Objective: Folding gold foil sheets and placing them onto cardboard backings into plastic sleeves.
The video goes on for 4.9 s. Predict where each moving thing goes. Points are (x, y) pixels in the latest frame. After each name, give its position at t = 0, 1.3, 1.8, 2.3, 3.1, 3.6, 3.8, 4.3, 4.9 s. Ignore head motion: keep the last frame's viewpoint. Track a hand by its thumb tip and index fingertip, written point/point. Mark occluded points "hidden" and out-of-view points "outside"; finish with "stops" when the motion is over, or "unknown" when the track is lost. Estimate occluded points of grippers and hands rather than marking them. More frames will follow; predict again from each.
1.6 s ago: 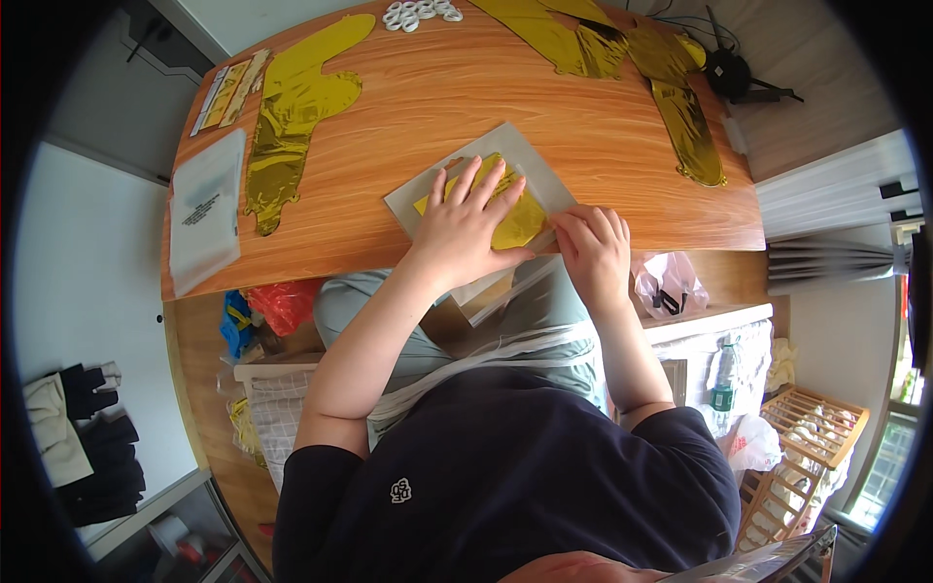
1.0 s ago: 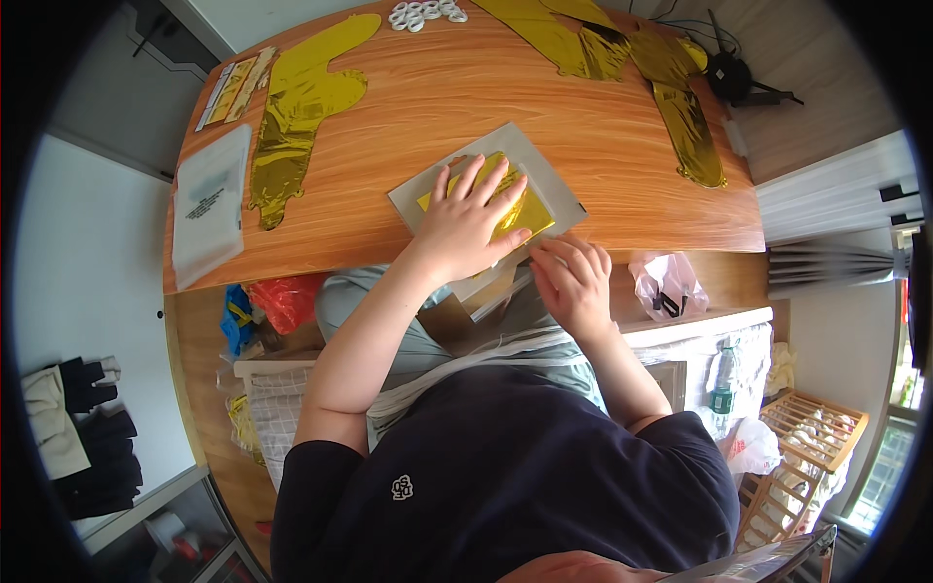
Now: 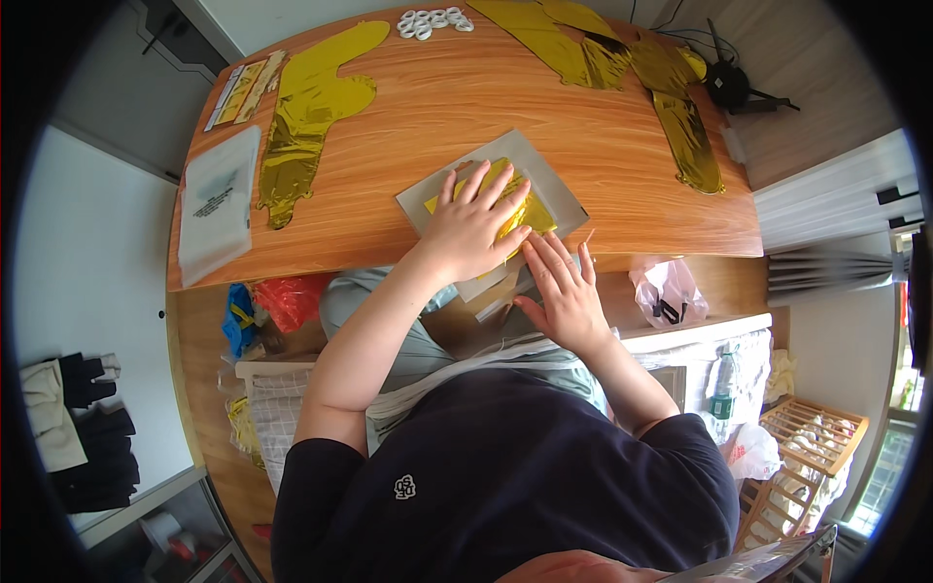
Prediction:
plastic sleeve with gold foil on cardboard backing: (493, 214) (495, 210) (493, 211) (493, 212) (491, 210) (492, 206) (491, 207) (493, 209) (500, 178)
left hand: (520, 230)/(523, 182) (519, 231)/(525, 182) (519, 232)/(526, 182) (521, 232)/(527, 185) (484, 248)/(459, 193) (479, 248)/(462, 175) (477, 258)/(470, 175) (396, 286)/(398, 217) outside
right hand: (517, 299)/(526, 245) (501, 304)/(512, 249) (503, 311)/(514, 254) (543, 277)/(541, 257) (527, 233)/(529, 220) (472, 224)/(475, 163) (480, 249)/(476, 162) (484, 265)/(479, 166) (483, 226)/(489, 134)

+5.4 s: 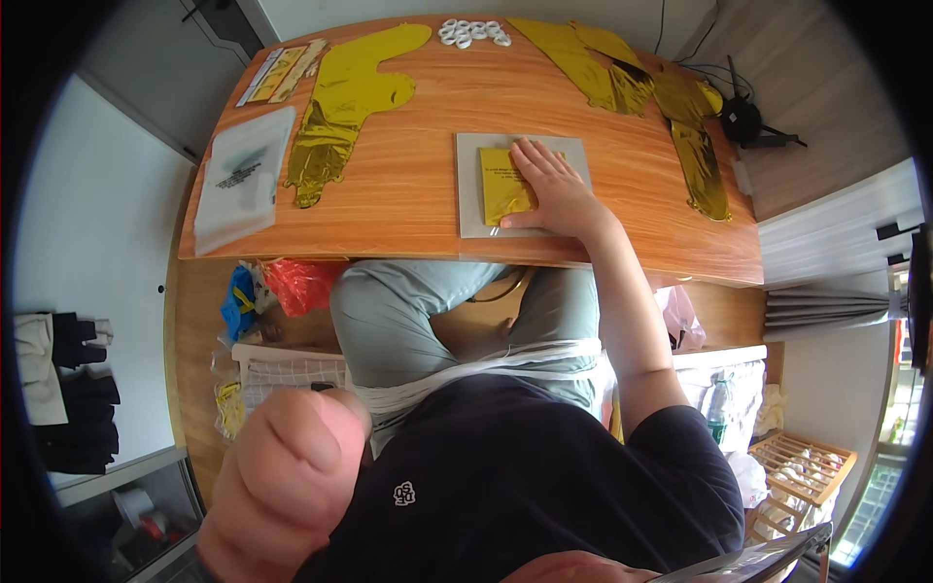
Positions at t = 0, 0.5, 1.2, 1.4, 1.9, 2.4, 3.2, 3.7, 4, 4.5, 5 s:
plastic sleeve with gold foil on cardboard backing: (522, 185) (527, 191) (537, 197) (535, 198) (532, 198) (535, 198) (534, 197) (532, 198) (531, 197) (526, 200) (523, 215)
thin clear adhesive liner strip: hidden hidden (538, 260) (541, 260) (540, 260) hidden hidden hidden hidden (528, 262) (692, 284)
left hand: outside (463, 561)/outside (454, 248)/(478, 287) (466, 241)/(469, 281) (466, 243)/(472, 280) (471, 249)/(477, 289) (471, 245)/(492, 281) (467, 250)/(480, 288) (470, 250)/(483, 291) (467, 255)/(486, 289) (450, 265)/(472, 294)
right hand: (504, 227)/(517, 143) (508, 231)/(518, 158) (486, 276)/(486, 266) (482, 277)/(480, 267) (489, 281)/(484, 271) (490, 281)/(487, 271) (488, 280)/(489, 264) (486, 282)/(487, 273) (486, 285)/(488, 276) (558, 277)/(569, 274) (752, 321)/(750, 322)

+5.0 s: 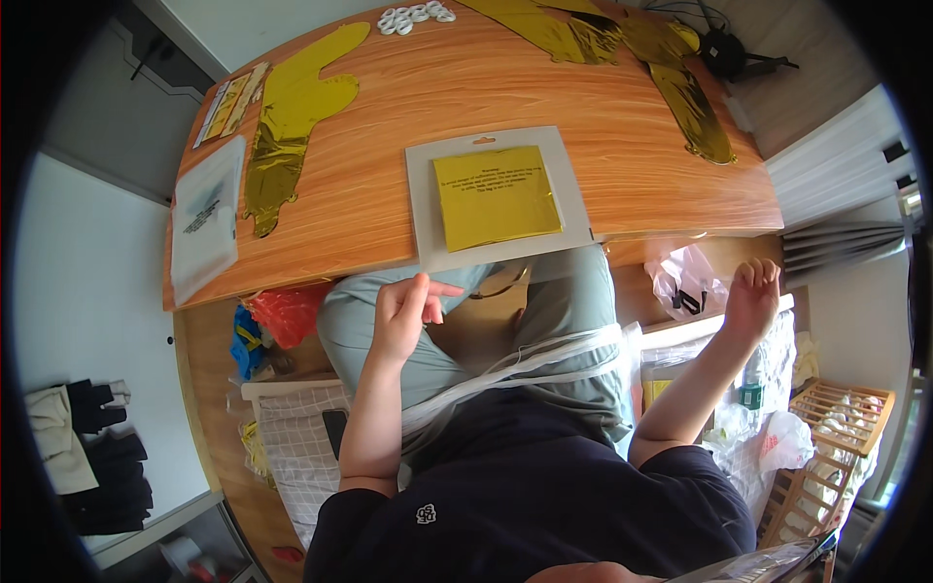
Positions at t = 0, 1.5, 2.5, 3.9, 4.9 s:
plastic sleeve with gold foil on cardboard backing: (496, 197) (492, 210) (490, 217) (434, 262) (499, 261)
left hand: (423, 271)/(457, 297) (425, 280)/(433, 257) (415, 281)/(408, 253) (434, 310)/(431, 276) (400, 302)/(434, 257)
right hand: (776, 268)/(774, 269) (579, 258)/(584, 263) (572, 266)/(583, 276) (526, 328)/(535, 321) (592, 307)/(586, 301)

